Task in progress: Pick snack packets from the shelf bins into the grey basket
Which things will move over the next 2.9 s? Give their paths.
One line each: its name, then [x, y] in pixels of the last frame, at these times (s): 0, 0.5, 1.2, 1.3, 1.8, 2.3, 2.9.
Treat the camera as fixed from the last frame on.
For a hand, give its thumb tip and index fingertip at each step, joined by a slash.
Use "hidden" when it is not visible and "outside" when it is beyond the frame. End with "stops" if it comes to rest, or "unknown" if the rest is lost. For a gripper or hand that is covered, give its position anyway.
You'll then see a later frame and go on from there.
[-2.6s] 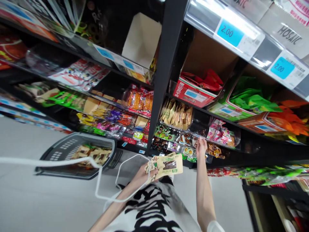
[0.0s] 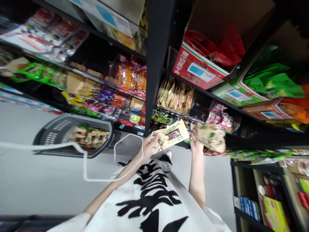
stack of beige snack packets: [170, 136] [168, 140] [169, 142] [169, 141] [170, 143] [171, 146] [169, 143]
beige snack packet: [211, 137] [221, 142] [218, 140] [219, 141] hidden hidden hidden
left hand: [160, 136]/[163, 133] [162, 140]/[162, 138] [163, 141]/[162, 138] [163, 140]/[163, 137] [160, 140]/[162, 139] [158, 138]/[166, 139] [161, 145]/[159, 136]
right hand: [197, 128]/[192, 128] [203, 132]/[203, 134] [204, 133]/[204, 134] [204, 133]/[204, 135] [184, 135]/[186, 133] [186, 138]/[185, 138] [186, 136]/[185, 137]

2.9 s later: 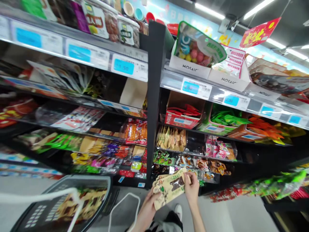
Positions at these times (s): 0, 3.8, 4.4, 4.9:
stack of beige snack packets: [170, 187] [173, 180] [169, 181] [162, 185]
left hand: [162, 191]/[160, 181] [127, 158]/[123, 158] [166, 195]/[163, 176] [164, 185]/[159, 175]
right hand: [186, 174]/[186, 175] [178, 186]/[180, 183] [180, 184]/[180, 178] [172, 188]/[171, 183]

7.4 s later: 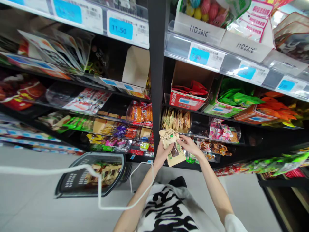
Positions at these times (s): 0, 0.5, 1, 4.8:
stack of beige snack packets: [172, 147] [175, 159] [173, 157] [171, 131]
left hand: [173, 143]/[169, 137] [176, 155]/[172, 148] [174, 152]/[170, 145] [169, 142]/[169, 131]
right hand: [177, 141]/[175, 137] [189, 128]/[191, 122] [186, 129]/[185, 122] unknown

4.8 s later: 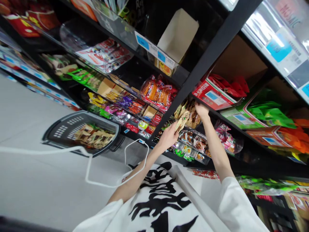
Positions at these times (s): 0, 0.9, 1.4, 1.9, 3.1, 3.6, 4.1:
stack of beige snack packets: [182, 121] [189, 111] [187, 114] [185, 115] hidden hidden hidden
left hand: [177, 131]/[181, 121] [186, 120]/[186, 110] [185, 120]/[183, 111] [184, 121]/[182, 111] [150, 178]/[147, 175] [136, 188]/[134, 184] [88, 194]/[92, 190]

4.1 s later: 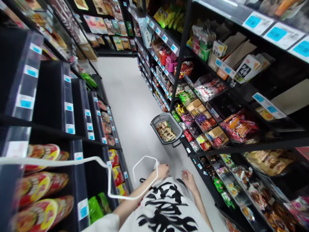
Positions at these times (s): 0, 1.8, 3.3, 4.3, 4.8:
left hand: [169, 172]/[169, 170] [151, 150]/[147, 148] [148, 145]/[146, 147] unknown

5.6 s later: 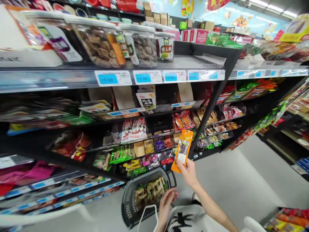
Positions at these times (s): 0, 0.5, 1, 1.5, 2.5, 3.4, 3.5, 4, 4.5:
orange snack packet: [182, 151] [200, 152] [220, 155] [224, 160] [225, 168] [230, 163] [231, 162] [242, 149] [251, 138]
left hand: [173, 191]/[176, 190] [188, 178]/[188, 178] [217, 173]/[213, 162] [224, 167]/[221, 169] [227, 174]/[223, 174] unknown
right hand: [177, 160]/[176, 163] [201, 161]/[197, 165] [217, 163]/[214, 163] [231, 170]/[229, 172] [229, 170]/[227, 175] [237, 174]/[230, 170] [236, 173]/[231, 169] unknown

